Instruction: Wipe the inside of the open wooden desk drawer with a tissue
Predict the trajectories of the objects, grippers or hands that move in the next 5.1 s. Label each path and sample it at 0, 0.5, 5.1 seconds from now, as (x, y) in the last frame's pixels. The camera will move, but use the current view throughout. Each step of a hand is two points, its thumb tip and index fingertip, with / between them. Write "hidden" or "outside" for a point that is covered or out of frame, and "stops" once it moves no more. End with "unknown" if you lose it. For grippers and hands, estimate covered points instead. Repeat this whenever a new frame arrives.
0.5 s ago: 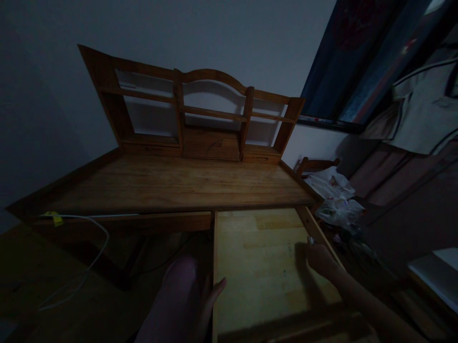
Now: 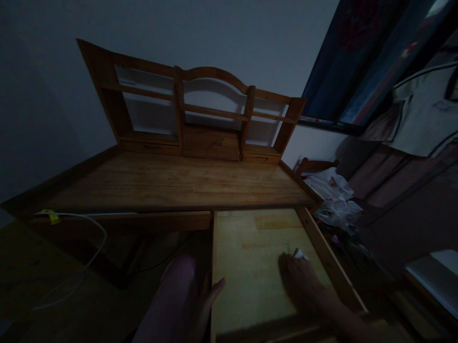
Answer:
white tissue: (300, 254) (295, 233) (267, 247)
left hand: (220, 275)/(220, 263) (223, 275)/(211, 259) (218, 279)/(220, 270)
right hand: (292, 267)/(287, 261) (301, 246)/(287, 230) (272, 263)/(262, 248)

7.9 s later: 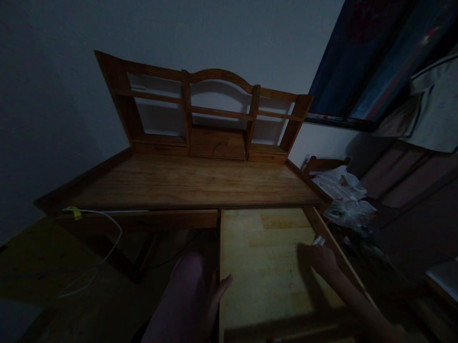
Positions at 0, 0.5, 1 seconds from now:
white tissue: (318, 242) (301, 248) (280, 254)

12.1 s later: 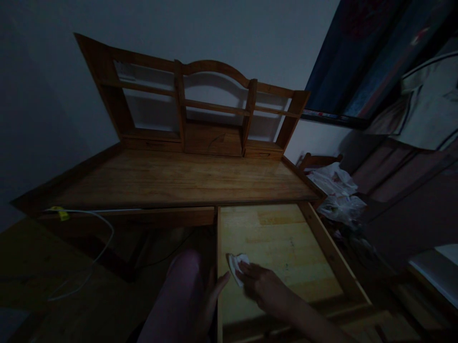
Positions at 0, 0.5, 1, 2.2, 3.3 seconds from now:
white tissue: (238, 265) (268, 237) (297, 227) (265, 245) (283, 239)
left hand: (225, 268)/(228, 262) (226, 269)/(226, 259) (226, 269)/(225, 259) (228, 269)/(204, 253) (228, 268)/(222, 255)
right hand: (253, 291)/(233, 272) (280, 258)/(265, 244) (307, 244)/(293, 230) (273, 268)/(259, 251) (289, 256)/(278, 238)

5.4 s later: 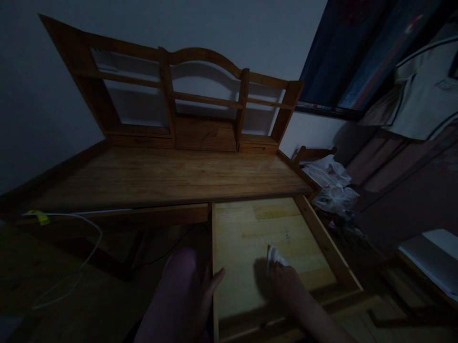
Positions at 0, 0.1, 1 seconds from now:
white tissue: (275, 256) (275, 257) (267, 234)
right hand: (277, 275)/(270, 272) (278, 276)/(271, 274) (271, 249)/(263, 241)

